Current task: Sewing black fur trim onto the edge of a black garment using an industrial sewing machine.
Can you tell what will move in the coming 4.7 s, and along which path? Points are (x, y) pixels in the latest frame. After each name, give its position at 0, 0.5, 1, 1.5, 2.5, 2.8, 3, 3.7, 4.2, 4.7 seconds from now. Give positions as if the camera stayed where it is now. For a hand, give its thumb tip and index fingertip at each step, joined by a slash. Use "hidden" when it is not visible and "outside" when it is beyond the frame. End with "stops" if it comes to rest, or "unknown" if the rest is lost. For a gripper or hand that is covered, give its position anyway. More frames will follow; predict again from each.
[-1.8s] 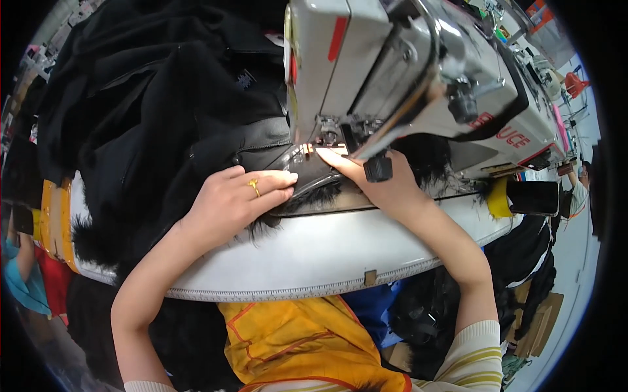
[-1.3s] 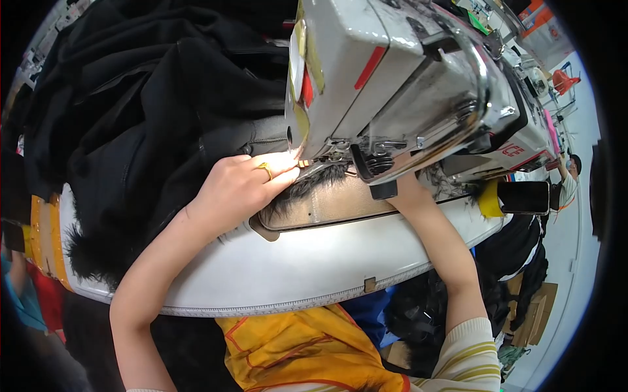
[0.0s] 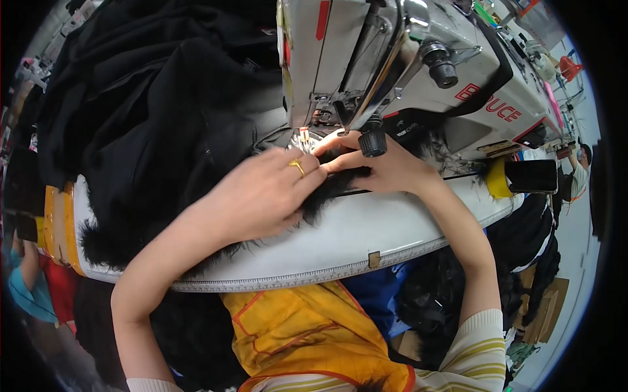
black garment with fur trim: (177, 132) (180, 125) (172, 116) (169, 104) (172, 107) (176, 105) (175, 108) (162, 103) (162, 117) (172, 106)
left hand: (286, 207)/(313, 177) (273, 178)/(291, 160) (278, 162)/(296, 144) (274, 150)/(287, 136) (276, 163)/(287, 154) (275, 153)/(288, 146) (279, 152)/(290, 147) (268, 147)/(286, 136) (275, 156)/(289, 147) (276, 161)/(292, 148)
right hand: (359, 181)/(321, 167) (362, 144)/(353, 139) (368, 121)/(360, 110) (343, 146)/(345, 142) (377, 154)/(360, 142) (377, 145)/(381, 144) (380, 137)/(365, 135) (368, 159)/(354, 149) (347, 178)/(325, 156) (366, 154)/(356, 145)

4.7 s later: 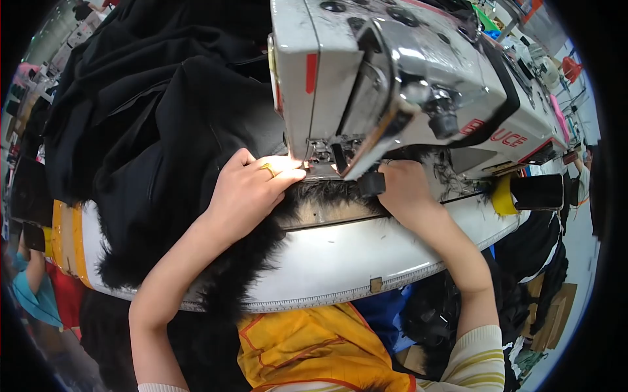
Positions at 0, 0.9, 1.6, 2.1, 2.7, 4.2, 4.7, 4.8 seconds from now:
black garment with fur trim: (177, 132) (174, 139) (184, 166) (177, 134) (173, 146) (169, 179) (189, 182) (193, 186)
left hand: (280, 187)/(296, 175) (268, 191)/(290, 169) (270, 228)/(277, 209) (283, 184)/(297, 172) (262, 192)/(276, 170) (282, 248)/(294, 235) (288, 236)/(299, 222) (279, 254)/(291, 239)
right hand: (370, 179)/(360, 170) (366, 167)/(356, 160) (359, 192)/(324, 173) (374, 171)/(369, 164) (366, 159)/(361, 148) (349, 201)/(327, 184) (343, 197)/(328, 179) (343, 198)/(330, 182)

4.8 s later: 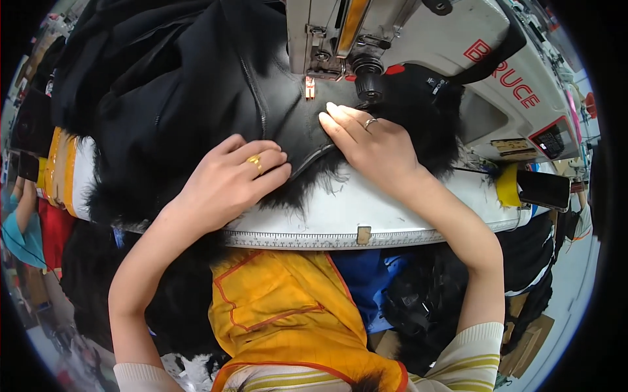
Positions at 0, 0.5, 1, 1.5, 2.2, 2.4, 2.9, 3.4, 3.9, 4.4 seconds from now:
black garment with fur trim: (191, 98) (181, 49) (185, 59) (168, 48) (185, 70) (183, 52) (184, 54) (184, 62) (178, 51) (184, 57)
left hand: (266, 182)/(281, 167) (280, 115)/(302, 102) (283, 118)/(302, 105) (275, 139)/(285, 130) (265, 138)/(280, 121) (282, 118)/(299, 108) (280, 121)/(300, 108) (269, 151)/(290, 140) (274, 112)/(296, 105) (278, 107)/(301, 99)
right hand: (343, 139)/(331, 119) (380, 97)/(379, 86) (382, 100)/(382, 83) (381, 115)/(377, 104) (369, 119)/(365, 115) (385, 104)/(383, 88) (361, 130)/(363, 108) (372, 122)/(352, 108) (389, 108)/(380, 84) (389, 98)/(388, 86)

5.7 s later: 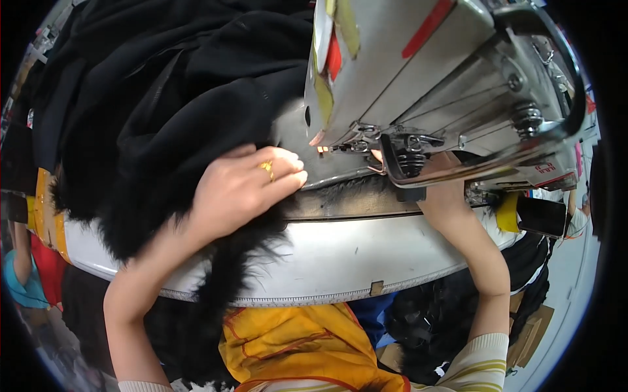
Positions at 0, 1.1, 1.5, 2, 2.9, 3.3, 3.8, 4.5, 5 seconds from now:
black garment with fur trim: (177, 118) (169, 134) (176, 129) (173, 106) (169, 123) (178, 102) (176, 100) (173, 114) (178, 111)
left hand: (279, 196)/(291, 183) (277, 173)/(299, 158) (270, 220)/(289, 204) (284, 164)/(303, 155) (276, 193)/(301, 176) (287, 164)/(302, 159) (287, 168)/(304, 158) (279, 183)/(291, 168) (294, 170)/(310, 157)
right hand: (401, 174)/(398, 165) (389, 155)/(390, 150) (383, 165)/(376, 156) (410, 136)/(409, 130) (387, 189)/(360, 169) (398, 157)/(395, 156) (398, 155)/(394, 155) (378, 166)/(374, 163) (412, 144)/(405, 134)

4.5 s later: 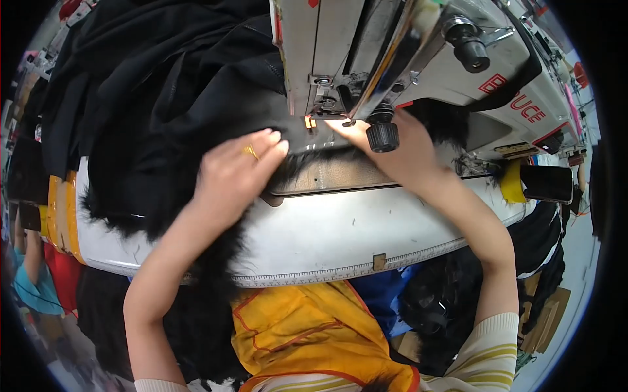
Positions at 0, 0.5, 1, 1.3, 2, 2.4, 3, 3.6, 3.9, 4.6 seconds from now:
black garment with fur trim: (172, 108) (177, 106) (175, 105) (176, 100) (141, 61) (152, 75) (145, 78) (139, 80) (141, 55) (157, 76)
left hand: (272, 162)/(282, 147) (287, 150)/(300, 137) (290, 149)/(302, 136) (287, 141)/(300, 131) (298, 90)/(290, 77) (329, 136)/(328, 127) (303, 236)/(301, 228) (325, 166)/(321, 145) (294, 162)/(304, 146) (258, 137)/(268, 133)
right hand: (369, 141)/(365, 139) (403, 118)/(394, 109) (398, 125)/(389, 114) (371, 132)/(368, 125) (363, 145)/(351, 131) (363, 147)/(347, 128) (327, 116)/(313, 124) (358, 138)/(354, 134) (338, 170)/(343, 171) (326, 172)/(333, 162)

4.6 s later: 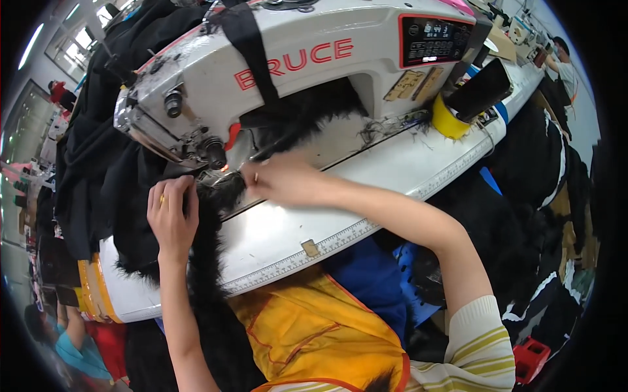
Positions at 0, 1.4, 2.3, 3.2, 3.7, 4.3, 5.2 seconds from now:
black garment with fur trim: (128, 171) (114, 162) (137, 188) (150, 192) (149, 193) (148, 190) (143, 189)
left hand: (189, 189)/(188, 184) (229, 223)/(229, 214) (212, 167)/(206, 165) (224, 171)/(217, 168) (226, 172)/(218, 157) (224, 174)/(216, 173) (225, 197)/(224, 183)
right hand: (249, 195)/(255, 185) (407, 131)/(397, 118) (315, 164)/(303, 147) (270, 160)/(262, 158) (261, 161)/(254, 158) (263, 167)/(269, 160) (279, 180)/(247, 173)

